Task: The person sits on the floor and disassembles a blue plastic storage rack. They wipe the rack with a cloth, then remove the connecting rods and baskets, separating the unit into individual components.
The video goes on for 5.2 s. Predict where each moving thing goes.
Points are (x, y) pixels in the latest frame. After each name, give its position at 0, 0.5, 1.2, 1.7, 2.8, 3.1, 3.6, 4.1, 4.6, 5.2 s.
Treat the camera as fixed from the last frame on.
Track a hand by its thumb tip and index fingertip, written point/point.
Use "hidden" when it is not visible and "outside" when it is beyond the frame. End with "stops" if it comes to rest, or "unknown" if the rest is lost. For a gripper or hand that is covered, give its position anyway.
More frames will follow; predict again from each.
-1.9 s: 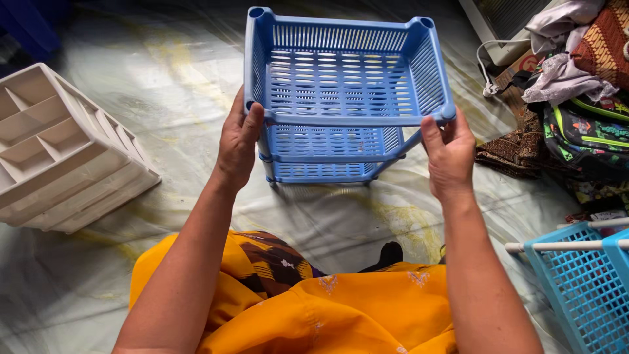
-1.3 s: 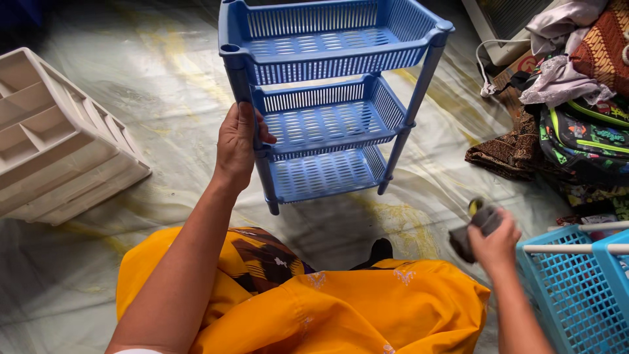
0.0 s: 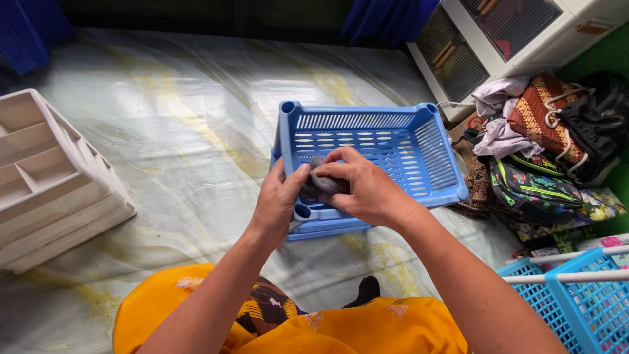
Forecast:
blue three-tier plastic rack: (364, 167) (339, 162) (321, 197) (306, 185) (318, 207) (311, 200) (319, 173) (323, 177) (318, 175) (318, 172)
dark gray cloth: (324, 181) (308, 198) (362, 218) (323, 239) (368, 166) (384, 178) (374, 210) (312, 232) (361, 217) (288, 244)
short blue plastic rack foot: hidden hidden (353, 125) (344, 117) (319, 119) (296, 115) (250, 123) (249, 135) hidden hidden
left hand: (304, 164)/(310, 154) (304, 203)/(285, 162) (283, 221)/(298, 225) (273, 224)/(289, 238) (276, 221)/(278, 224) (271, 226)/(275, 228) (285, 238)/(283, 237) (279, 240)/(273, 245) (264, 221)/(254, 207) (273, 220)/(267, 217)
right hand: (337, 194)/(322, 169) (317, 218)/(314, 193) (358, 226)/(368, 211) (325, 248)/(331, 234) (368, 167)/(377, 155) (382, 180)/(393, 170) (374, 220)/(380, 198) (316, 241)/(318, 217) (362, 221)/(357, 205) (293, 251)/(300, 231)

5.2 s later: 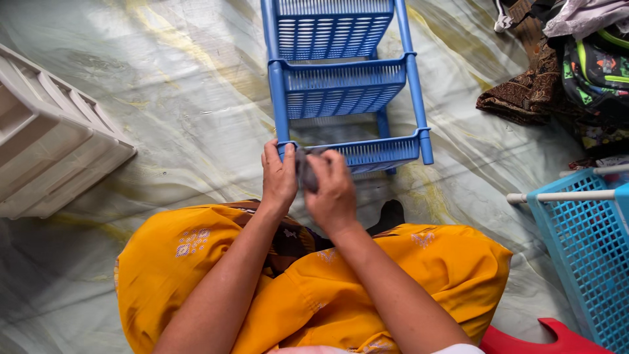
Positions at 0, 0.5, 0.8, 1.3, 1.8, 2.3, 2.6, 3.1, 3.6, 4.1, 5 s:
blue three-tier plastic rack: (339, 84) (323, 83) (321, 88) (320, 95) (330, 98) (328, 102) (323, 108) (319, 121) (321, 119) (331, 98) (352, 105)
dark gray cloth: (307, 171) (346, 159) (377, 144) (364, 143) (321, 121) (325, 110) (330, 191) (412, 105) (309, 118) (308, 134) (293, 116)
short blue plastic rack foot: hidden (303, 177) (328, 180) (324, 195) (363, 205) (365, 206) (349, 215) (324, 229) (331, 230) (412, 177) (453, 149)
left hand: (288, 145)/(282, 142) (296, 152)/(290, 150) (302, 161)/(311, 169) (308, 158)/(313, 173) (269, 145)/(270, 139) (278, 145)/(276, 133) (276, 147)/(267, 134) (275, 150)/(250, 136) (270, 150)/(259, 134) (331, 194)/(320, 158) (279, 157)/(289, 151)
right hand: (313, 179)/(320, 156) (341, 171)/(350, 151) (371, 147)/(385, 130) (358, 154)/(366, 129) (323, 130)/(318, 111) (322, 119)/(333, 109) (345, 211)/(329, 185) (413, 114)/(420, 96) (320, 123)/(315, 99) (315, 147)/(305, 124) (291, 128)/(301, 98)

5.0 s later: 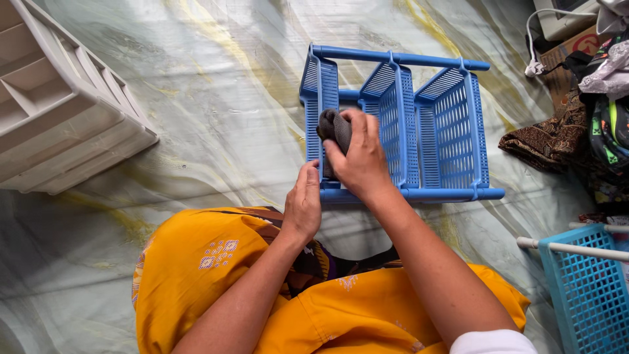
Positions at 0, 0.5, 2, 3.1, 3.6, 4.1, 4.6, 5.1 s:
blue three-tier plastic rack: (393, 130) (389, 124) (408, 129) (418, 136) (411, 161) (380, 143) (378, 158) (379, 163)
dark gray cloth: (333, 132) (315, 51) (440, 166) (338, 150) (458, 85) (401, 132) (445, 156) (510, 122)
short blue plastic rack foot: (491, 194) (488, 177) (520, 42) (508, 28) (534, 71) (510, 102) (523, 110) hidden
left hand: (310, 170)/(317, 163) (324, 164)/(312, 144) (325, 165)/(327, 133) (349, 198)/(342, 146) (338, 196)/(324, 136) (353, 185)/(349, 130) (356, 221)/(349, 195) (358, 225)/(342, 203)
right hand: (329, 143)/(345, 116) (322, 68)/(324, 40) (419, 172)/(461, 151) (342, 151)/(338, 121) (456, 86)/(471, 58) (395, 144)/(405, 110) (435, 169)/(461, 136) (509, 125)/(528, 97)

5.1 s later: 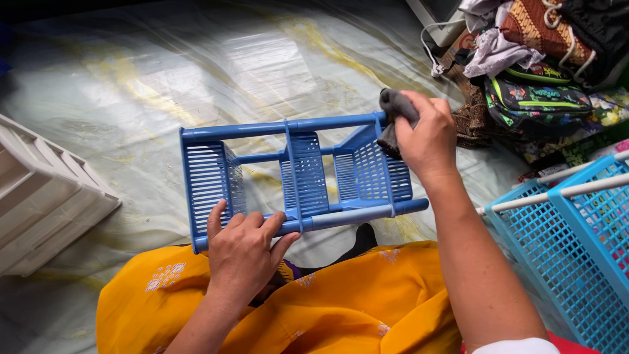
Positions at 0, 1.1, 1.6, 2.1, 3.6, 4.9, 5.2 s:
blue three-tier plastic rack: (300, 177) (285, 178) (297, 147) (294, 149) (294, 158) (269, 140) (281, 149)
dark gray cloth: (396, 113) (390, 152) (403, 150) (392, 156) (273, 225) (318, 181) (299, 158)
short blue plastic rack foot: hidden (376, 116) (399, 124) hidden (387, 172) (359, 162) (364, 168)
left hand: (296, 235)/(279, 220) (201, 172)/(134, 146) (179, 175)/(206, 159) (234, 205)/(240, 196) (231, 210)/(264, 196) (258, 191)/(237, 167) (306, 210)/(294, 204)
right hand: (396, 116)/(400, 91) (384, 160)/(400, 134) (396, 151)/(416, 137) (391, 164)/(401, 151) (275, 230)/(270, 206) (317, 185)/(316, 166) (300, 162)/(299, 146)

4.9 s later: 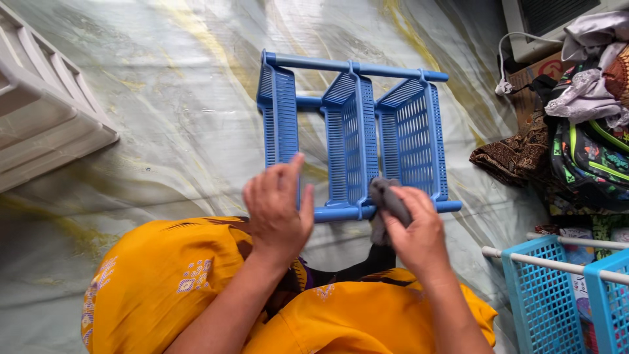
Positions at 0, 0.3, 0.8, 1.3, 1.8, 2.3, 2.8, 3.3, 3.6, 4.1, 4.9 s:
blue three-tier plastic rack: (352, 138) (353, 146) (359, 148) (348, 150) (358, 144) (350, 147) (348, 139) (348, 134) (332, 96) (320, 107) (325, 121)
dark gray cloth: (387, 205) (367, 165) (369, 135) (426, 211) (454, 88) (350, 55) (479, 209) (462, 235) stops
short blue plastic rack foot: (449, 206) (448, 212) (459, 212) (451, 221) (443, 230) (443, 230) (443, 230) (425, 236) (359, 209) (334, 222) (337, 233)
left hand: (314, 191)/(302, 157) (357, 227)/(344, 215) (361, 232)/(343, 222) (357, 224)/(336, 191) (345, 206)/(336, 178) (271, 147)/(267, 132) (281, 131)/(269, 105) (348, 215)/(348, 195) (299, 174)/(274, 147) (307, 175)/(314, 185) (321, 186)/(320, 192)
right hand: (383, 208)/(391, 186) (366, 168)/(372, 149) (369, 139)/(371, 121) (427, 212)/(436, 195) (448, 93)/(463, 80) (320, 75)/(309, 59) (484, 199)/(503, 200) (425, 212)/(411, 216) (346, 210)/(340, 212) (330, 212)/(328, 220) (323, 214)/(330, 225)

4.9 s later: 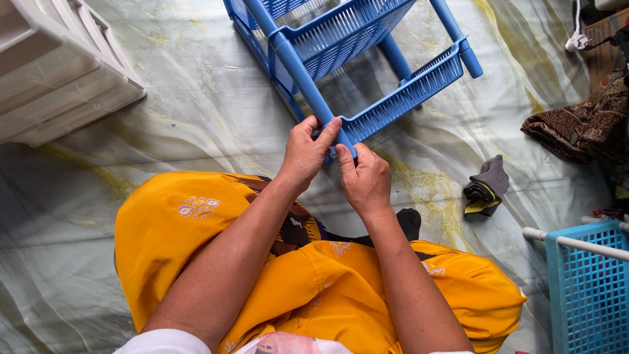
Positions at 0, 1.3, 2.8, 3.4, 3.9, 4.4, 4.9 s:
blue three-tier plastic rack: (339, 44) (340, 30) outside outside (353, 5) (344, 8) (326, 37)
short blue plastic rack foot: (346, 146) (342, 162) (334, 132) (425, 144) (482, 158) (465, 154) (478, 153)
left hand: (338, 119)/(338, 128) (320, 75)/(317, 99) (326, 124)/(320, 117) (354, 123)/(354, 105) (318, 93)/(322, 47) (329, 107)/(333, 50) (352, 139)/(360, 98)
right hand: (339, 145)/(347, 159) (335, 162)/(339, 172) (338, 132)/(340, 125) (426, 148)/(432, 139) (482, 163)/(487, 160) (468, 156)/(480, 151) (407, 122)/(386, 141)

